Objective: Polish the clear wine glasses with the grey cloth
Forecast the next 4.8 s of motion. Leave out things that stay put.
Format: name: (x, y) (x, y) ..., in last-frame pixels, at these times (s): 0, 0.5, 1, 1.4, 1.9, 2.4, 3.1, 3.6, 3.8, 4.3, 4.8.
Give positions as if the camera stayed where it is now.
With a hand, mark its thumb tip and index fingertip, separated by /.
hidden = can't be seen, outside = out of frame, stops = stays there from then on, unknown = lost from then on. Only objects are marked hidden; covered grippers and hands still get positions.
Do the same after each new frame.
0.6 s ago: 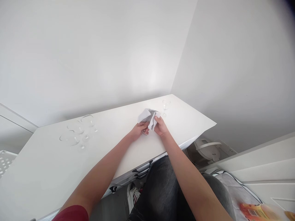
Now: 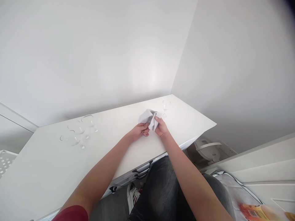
grey cloth: (150, 118) (152, 118) (152, 117) (156, 115) (152, 116) (151, 117) (155, 116) (151, 117) (155, 117) (151, 117) (151, 118)
right hand: (155, 116)/(152, 117) (157, 116)/(153, 114) (156, 116)/(155, 113) (157, 114)/(160, 111) (152, 117)/(156, 111) (153, 116)/(153, 114) (157, 114)/(158, 113) (154, 114)/(154, 114) (159, 113)/(158, 113) (153, 115)/(155, 113) (158, 113)/(154, 113)

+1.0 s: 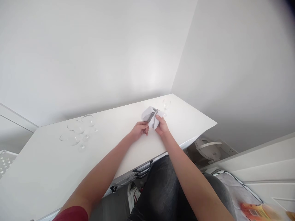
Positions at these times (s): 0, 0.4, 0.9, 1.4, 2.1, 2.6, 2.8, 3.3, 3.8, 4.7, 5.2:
grey cloth: (153, 117) (156, 115) (153, 116) (151, 116) (156, 115) (151, 117) (155, 116) (152, 116) (151, 118) (149, 117) (146, 122)
clear wine glass: (149, 120) (152, 119) (149, 119) (148, 119) (151, 120) (148, 119) (152, 120) (149, 120) (150, 121) (148, 121) (142, 120)
left hand: (150, 125)/(148, 128) (152, 126)/(150, 127) (150, 125)/(149, 127) (150, 126)/(147, 128) (152, 126)/(149, 129) (150, 126)/(148, 128) (152, 127)/(149, 129) (150, 126)/(148, 128) (150, 125)/(149, 128) (150, 123)/(149, 125) (139, 115)/(142, 115)
right hand: (156, 115)/(155, 113) (157, 114)/(160, 111) (152, 117)/(156, 111) (153, 115)/(153, 114) (157, 113)/(158, 113) (155, 114)/(154, 114) (159, 112)/(158, 112) (153, 115)/(155, 113) (158, 112)/(154, 113) (156, 113)/(150, 115) (147, 117)/(144, 119)

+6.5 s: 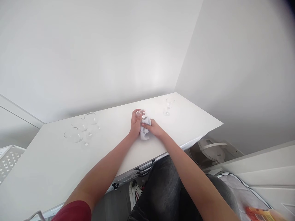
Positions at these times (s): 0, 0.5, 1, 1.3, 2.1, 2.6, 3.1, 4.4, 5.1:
left hand: (141, 114)/(141, 111) (138, 112)/(140, 111) (138, 112)/(140, 111) (140, 113)/(141, 111) (141, 114)/(144, 111) stops
right hand: (142, 124)/(142, 124) (145, 121)/(142, 123) (143, 121)/(143, 123) (144, 122)/(144, 124) (146, 122)/(145, 125) (145, 121)/(144, 123) (147, 121)/(146, 124) (149, 119)/(147, 123) (146, 122)/(145, 123)

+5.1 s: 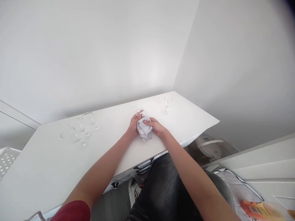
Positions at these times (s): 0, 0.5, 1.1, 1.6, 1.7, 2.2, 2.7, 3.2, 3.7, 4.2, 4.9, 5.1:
grey cloth: (145, 128) (149, 124) (146, 125) (156, 116) (154, 117) (148, 117) (145, 117) (147, 117) (146, 119) (145, 123) (146, 119) (146, 123)
clear wine glass: (141, 115) (142, 116) (141, 114) (135, 114) (135, 114) (134, 115) (134, 114) (136, 115) (136, 115) (136, 115) (137, 116) (138, 117)
left hand: (139, 113)/(143, 111) (139, 113)/(143, 111) (141, 113)/(143, 111) (135, 112)/(133, 110) (135, 112)/(133, 110) (139, 113)/(133, 111) (142, 116)/(135, 112) (144, 116)/(137, 113) (144, 117)/(138, 113) (145, 117)/(140, 114) stops
right hand: (145, 121)/(144, 123) (147, 116)/(145, 121) (146, 117)/(145, 119) (159, 111)/(158, 112) (157, 112)/(157, 113) (151, 113)/(150, 115) (146, 117)/(144, 114) (147, 116)/(145, 116) (146, 117)/(145, 117) (145, 117)/(143, 117) (146, 117)/(145, 115) (146, 117)/(147, 120)

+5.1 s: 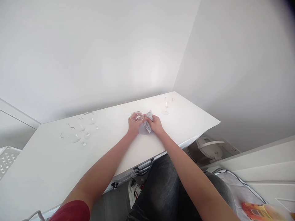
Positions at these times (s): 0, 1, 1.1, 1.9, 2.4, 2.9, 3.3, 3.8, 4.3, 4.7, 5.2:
grey cloth: (146, 123) (152, 121) (150, 123) hidden hidden hidden hidden hidden (132, 123) (138, 123) (145, 123)
clear wine glass: (138, 117) (135, 113) (135, 113) (139, 115) (148, 114) (182, 108) (176, 102) stops
clear wine glass: (90, 120) (90, 120) (90, 120) (90, 120) (90, 120) (90, 120) (90, 120) (90, 120) (90, 120) (95, 119) (140, 110)
left hand: (147, 118)/(142, 116) (142, 114)/(139, 112) (142, 114)/(139, 111) (145, 117)/(142, 114) (149, 120)/(145, 113) (143, 115)/(141, 117) (142, 115)/(140, 116) (139, 112)/(137, 122) (129, 112)/(129, 121) (129, 113)/(130, 119) (137, 112)/(138, 111)
right hand: (146, 117)/(147, 120) (152, 116)/(150, 116) (151, 119)/(148, 119) (145, 129)/(142, 128) (152, 132)/(148, 124) (180, 124)/(177, 119) (177, 118)/(173, 112) (177, 118)/(174, 110) (131, 124)/(130, 115) (97, 121)/(98, 120) (147, 109)/(147, 113)

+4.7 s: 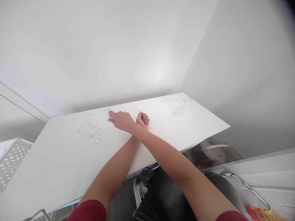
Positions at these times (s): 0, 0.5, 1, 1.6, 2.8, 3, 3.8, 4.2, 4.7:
grey cloth: (152, 122) (158, 123) (159, 116) (155, 120) (161, 115) (157, 117) (154, 116) (154, 117) (157, 118)
clear wine glass: (109, 115) (153, 110) (142, 112) (142, 111) (141, 110) (146, 111) (147, 112) stops
left hand: (142, 112)/(143, 118) (150, 111)/(151, 111) (140, 109)/(143, 110) (136, 110)/(140, 110) (138, 108)/(141, 108) (146, 109)/(148, 110) (148, 110)/(149, 109) (149, 111)/(148, 109) (149, 111)/(148, 111)
right hand: (111, 118)/(112, 117) (161, 109)/(160, 113) (163, 115)/(165, 111) (156, 118)/(155, 116) (162, 114)/(164, 112) (156, 119)/(157, 110) (156, 125)/(152, 109) (157, 124)/(153, 109) (159, 123)/(156, 109)

